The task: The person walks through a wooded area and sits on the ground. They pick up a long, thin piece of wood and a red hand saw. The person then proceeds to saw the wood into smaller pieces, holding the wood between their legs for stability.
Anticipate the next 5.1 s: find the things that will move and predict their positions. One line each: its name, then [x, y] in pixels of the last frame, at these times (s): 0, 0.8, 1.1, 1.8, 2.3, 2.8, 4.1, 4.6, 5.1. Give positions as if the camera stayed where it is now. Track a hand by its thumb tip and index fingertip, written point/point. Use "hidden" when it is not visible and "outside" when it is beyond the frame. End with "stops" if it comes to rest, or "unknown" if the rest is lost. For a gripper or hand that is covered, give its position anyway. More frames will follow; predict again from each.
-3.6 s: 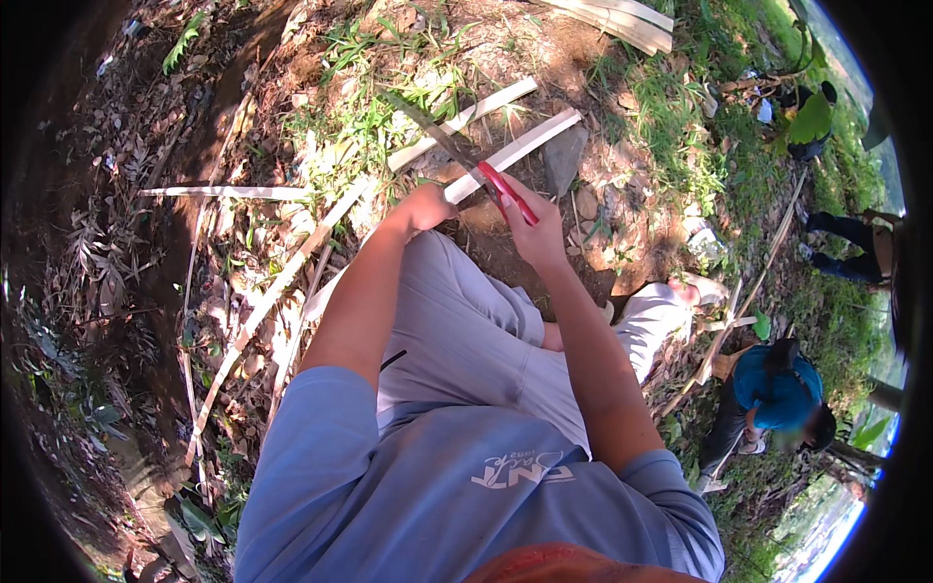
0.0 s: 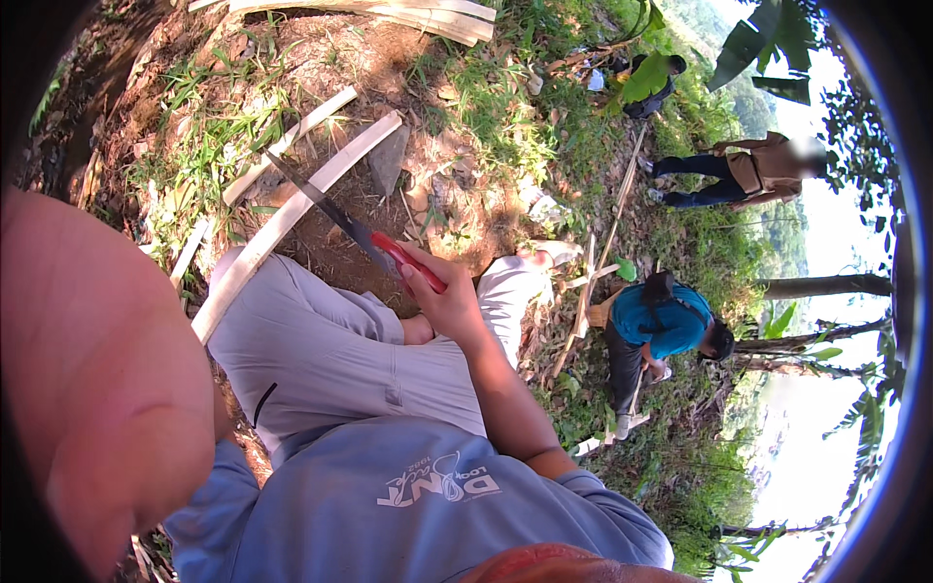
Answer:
hand saw with red handle: [354, 229] [406, 252] [320, 194] [391, 238] [327, 196] [344, 208] [329, 199] [402, 256] [297, 165]
right hand: [408, 272]/[406, 248] [474, 302]/[470, 273] [369, 229]/[367, 206] [452, 279]/[448, 255] [378, 238]/[376, 216] [400, 245]/[398, 225] [357, 239]/[357, 213] [444, 310]/[443, 286] [326, 210]/[328, 185]

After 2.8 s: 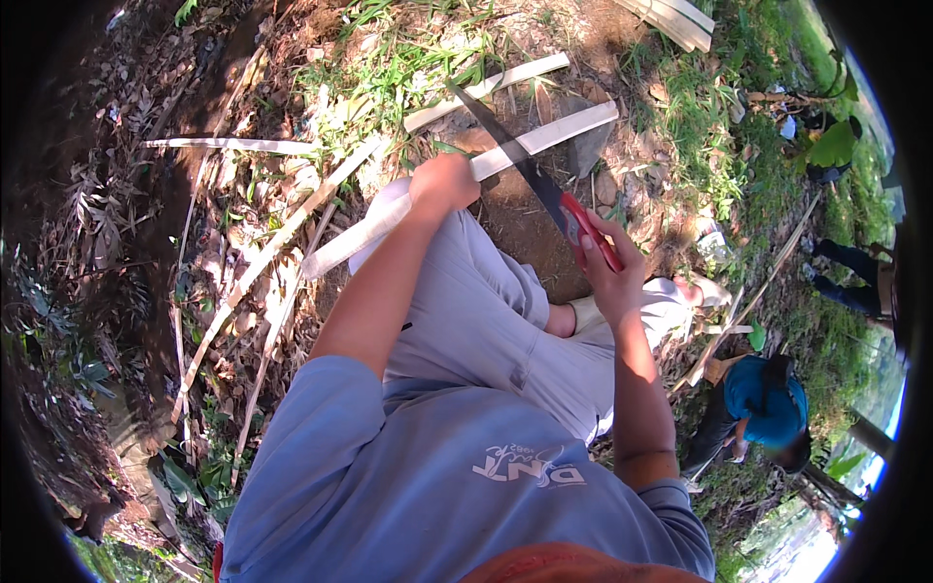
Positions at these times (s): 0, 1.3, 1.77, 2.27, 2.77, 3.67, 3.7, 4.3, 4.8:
hand saw with red handle: [539, 179] [526, 165] [584, 252] [500, 119] [544, 210] [512, 138] [511, 138] [599, 230] [617, 224]
left hand: [463, 187]/[457, 180] [462, 183]/[447, 172] [459, 182]/[446, 173] [452, 179]/[439, 169] [458, 182]/[444, 174] [454, 180]/[441, 170] [455, 180]/[442, 170] [462, 183]/[452, 178] [459, 183]/[455, 178]
right hand: [585, 239]/[589, 217] [544, 216]/[551, 190] [602, 321]/[611, 297] [519, 174]/[527, 149] [561, 280]/[569, 249] [519, 182]/[525, 157] [521, 187]/[527, 162] [651, 306]/[654, 282] [660, 293]/[662, 267]

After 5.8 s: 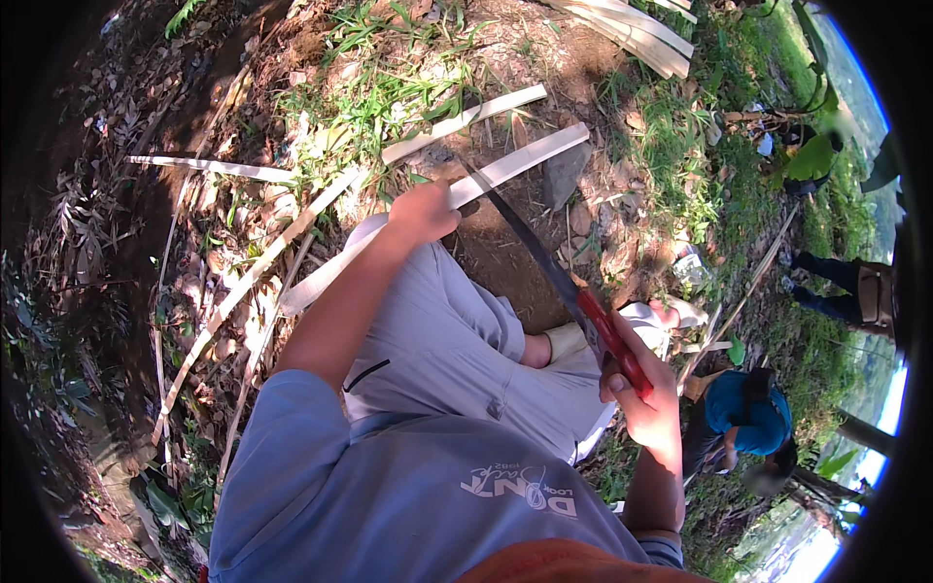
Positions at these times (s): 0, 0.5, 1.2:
hand saw with red handle: [563, 284] [484, 177] [532, 260]
right hand: [607, 379]/[618, 318] [512, 223]/[516, 193] [568, 322]/[574, 292]

